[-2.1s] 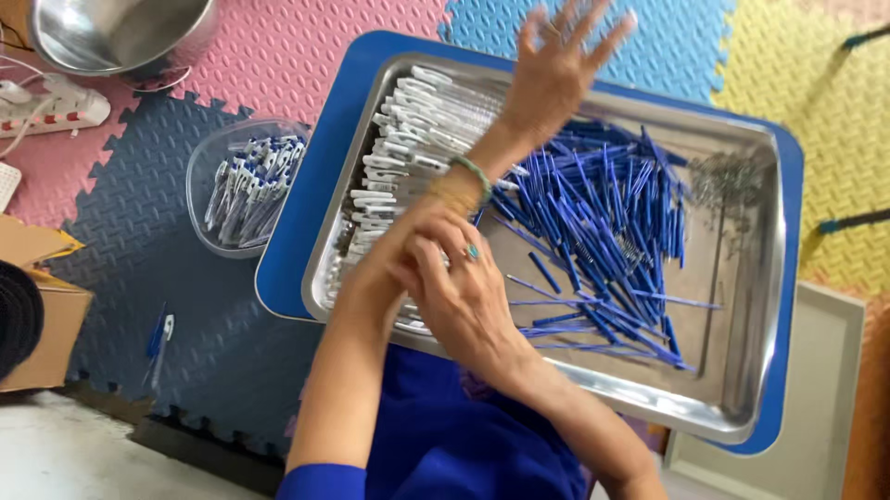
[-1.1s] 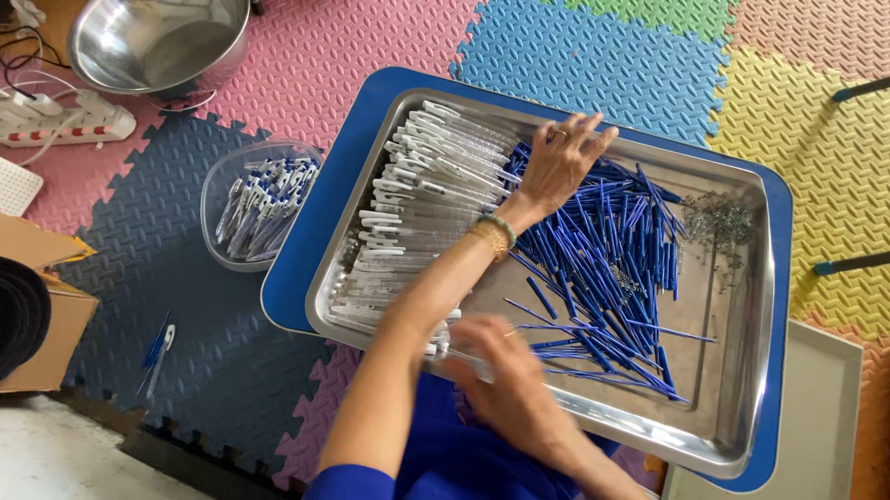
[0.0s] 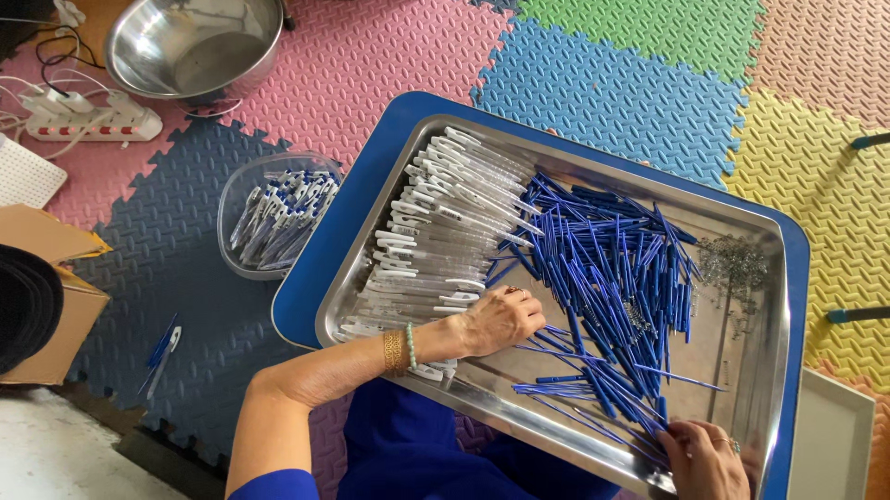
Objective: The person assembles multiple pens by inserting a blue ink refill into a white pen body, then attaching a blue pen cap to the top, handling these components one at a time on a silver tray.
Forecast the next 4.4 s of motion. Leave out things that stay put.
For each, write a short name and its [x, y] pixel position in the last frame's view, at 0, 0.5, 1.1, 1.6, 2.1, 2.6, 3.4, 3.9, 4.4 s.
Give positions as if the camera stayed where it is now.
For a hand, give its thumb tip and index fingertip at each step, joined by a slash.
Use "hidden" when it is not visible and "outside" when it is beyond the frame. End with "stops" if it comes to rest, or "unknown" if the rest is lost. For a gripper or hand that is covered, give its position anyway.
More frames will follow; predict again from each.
thin blue ink refill: hidden hidden [577, 370] [617, 394] [609, 395] [608, 390] [606, 391] [608, 391] [632, 390]
left hand: [531, 316]/[530, 322] [526, 340]/[526, 335] [581, 367]/[583, 357] [593, 393]/[598, 351] [563, 385]/[573, 379] [453, 297]/[451, 287] [542, 362]/[553, 358] [445, 306]/[459, 279] [496, 315]/[512, 296]
right hand: [661, 440]/[672, 423] [673, 446]/[674, 445] [608, 418]/[610, 405] [645, 413]/[632, 398] [602, 393]/[586, 386] [619, 393]/[607, 382] [607, 391]/[594, 380] [615, 392]/[602, 378] [634, 389]/[620, 375]

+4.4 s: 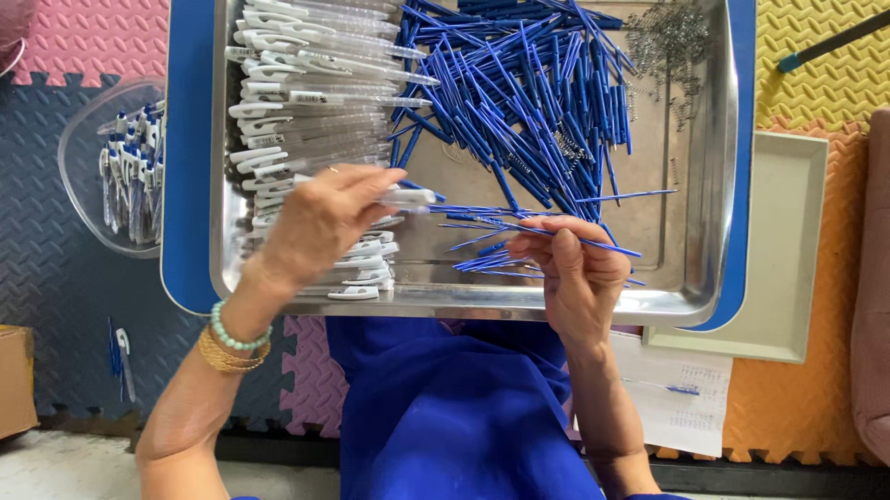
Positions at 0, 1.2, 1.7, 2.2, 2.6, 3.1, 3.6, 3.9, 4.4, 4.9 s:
clear pen body with white clip: [364, 203] [474, 266] [444, 248] [471, 260] [479, 266] [484, 270] stops
blue tubular pen cap: hidden hidden hidden [578, 209] [561, 227] [580, 223] [563, 239] [564, 246] [560, 252] [556, 251]
left hand: [398, 206]/[407, 177] [490, 279]/[512, 240] [453, 246]/[472, 217] [479, 265]/[499, 234] [486, 271]/[508, 239] [497, 290]/[513, 251] [499, 287]/[513, 255] [502, 289]/[516, 258] [495, 293]/[511, 262] [501, 288]/[518, 256]
right hand: [565, 235]/[548, 225] [595, 235]/[555, 230] [489, 221]/[490, 212] [568, 218]/[584, 194] [570, 221]/[548, 210] [588, 212]/[617, 177] [555, 243]/[560, 213] [554, 250]/[555, 225] [552, 255]/[546, 233] [533, 257]/[538, 228]

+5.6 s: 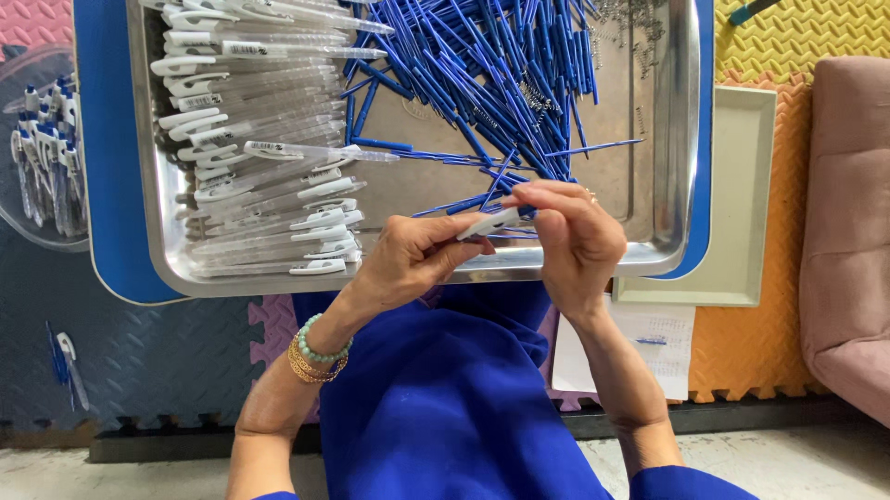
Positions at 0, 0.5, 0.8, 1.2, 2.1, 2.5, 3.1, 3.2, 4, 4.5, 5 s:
clear pen body with white clip: [467, 232] [475, 234] [477, 232] [476, 234] [478, 237] [476, 238] [483, 257] [475, 254] [204, 210] [21, 210] hidden
blue tubular pen cap: [526, 211] [532, 215] [533, 212] [533, 213] [536, 215] [531, 219] [538, 248] [527, 235] [200, 207] hidden hidden
left hand: [481, 246]/[495, 213] [489, 247]/[505, 217] [487, 248]/[505, 218] [488, 251]/[504, 219] [491, 255]/[506, 223] [487, 255]/[501, 221] [479, 258]/[465, 301] [472, 246]/[492, 273] [189, 223]/[227, 235] [31, 182]/[21, 181] [34, 152]/[33, 137]
right hand: [541, 215]/[520, 196] [536, 207]/[530, 204] [539, 213]/[530, 201] [541, 211]/[531, 202] [535, 215]/[534, 209] [539, 214]/[532, 212] [570, 272]/[509, 235] [540, 253]/[525, 218] [549, 192]/[546, 174] [565, 187]/[565, 175] [652, 125]/[661, 105]

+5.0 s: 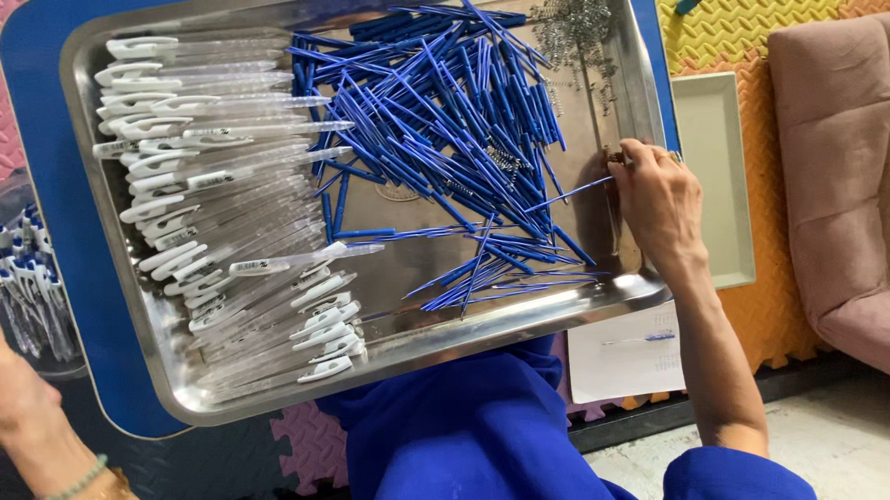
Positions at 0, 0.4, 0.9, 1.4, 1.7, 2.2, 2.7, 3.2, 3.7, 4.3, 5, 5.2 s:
thin blue ink refill: [573, 193] [573, 193] [573, 193] [562, 199] [598, 255] [534, 279] [526, 263] [531, 278] [530, 282] [453, 271] hidden hidden
clear pen body with white clip: [306, 258] [306, 258] [306, 258] [306, 258] [306, 258] [306, 258] [304, 252] [344, 249] [376, 252] [454, 274] [417, 288] [415, 289]
small metal spring: hidden hidden [499, 289] [463, 270] [457, 271] [471, 284] [471, 280] [455, 275] [464, 273] hidden hidden hidden
left hand: [18, 306]/[13, 287] [336, 313]/[339, 279] [503, 313]/[506, 290] [448, 274]/[447, 262] [442, 273]/[441, 268] [459, 288]/[455, 282] [336, 250]/[338, 241] [310, 239]/[309, 227] [335, 244]/[336, 229] [419, 272]/[439, 278] [434, 280]/[437, 262] [434, 283]/[437, 263]
right hand: [618, 164]/[623, 145] [571, 213]/[561, 200] [509, 300]/[505, 292] [587, 205]/[575, 192] [562, 260]/[575, 258] [495, 285]/[505, 280] [520, 265]/[526, 257] [516, 277]/[527, 274] [507, 280]/[519, 278] [481, 291]/[501, 268] [518, 257]/[513, 244] [535, 243]/[528, 231]

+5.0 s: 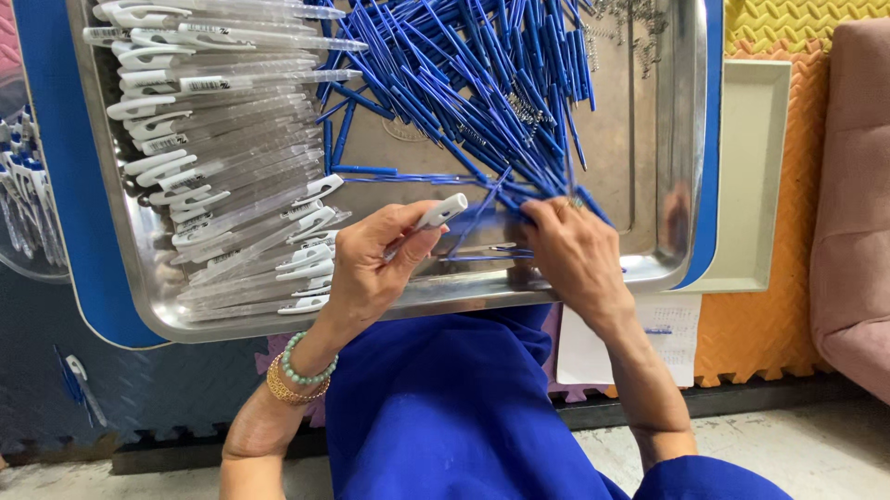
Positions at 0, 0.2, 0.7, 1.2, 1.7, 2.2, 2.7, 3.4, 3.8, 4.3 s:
clear pen body with white clip: [414, 233] [412, 234] [430, 248] [435, 253] [431, 252] [438, 271] [444, 279] [436, 275] [227, 275] outside
blue tubular pen cap: hidden [535, 197] [563, 211] [527, 212] [518, 217] [520, 239] [517, 249] [477, 247] [227, 250] hidden
left hand: [434, 229]/[440, 210] [433, 232]/[440, 212] [444, 250]/[456, 223] [456, 256]/[467, 230] [451, 257]/[461, 232] [460, 274]/[471, 247] [464, 280]/[478, 256] [431, 274]/[458, 255] [253, 298]/[247, 281] outside
right hand: [528, 224]/[525, 209] [548, 210]/[544, 195] [541, 219]/[557, 206] [512, 217]/[505, 213] [527, 210]/[522, 201] [522, 238]/[515, 228] [513, 251]/[518, 225] [518, 260]/[507, 219] [600, 177]/[596, 168] [583, 16]/outside

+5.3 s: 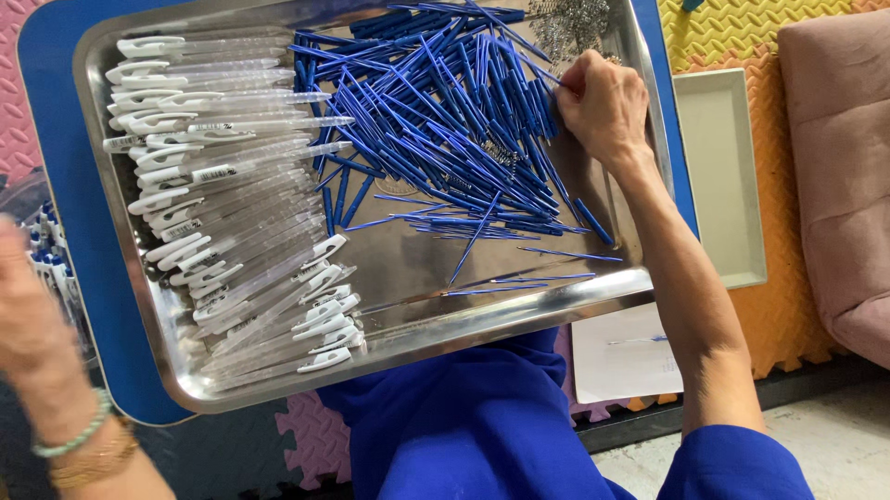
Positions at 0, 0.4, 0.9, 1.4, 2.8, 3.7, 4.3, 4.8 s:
thin blue ink refill: hidden [449, 234] [568, 210] [522, 240] [563, 225] [564, 238] [553, 239] [476, 245]
small metal spring: hidden hidden [449, 243] [452, 248] [502, 221] [499, 235] [488, 238] [416, 249]
blue tubular pen cap: hidden hidden hidden hidden [456, 226] [446, 246] [420, 254] [420, 254]
clear pen body with white clip: [285, 276] [285, 276] [285, 276] [285, 276] [285, 276] [285, 276] [283, 275] [319, 275]
left hand: [27, 226]/[47, 235] [444, 253]/[442, 207] [438, 247]/[443, 232] [441, 252]/[445, 236] [442, 231]/[444, 226] [431, 251]/[437, 245] [303, 271]/[295, 254] [341, 272]/[339, 255]
right hand: [567, 88]/[570, 84] [483, 242]/[487, 232] [487, 246]/[497, 228] [496, 245]/[476, 228] [564, 217]/[534, 221] [560, 230]/[529, 234] [545, 231]/[518, 234] [462, 240]/[439, 247]

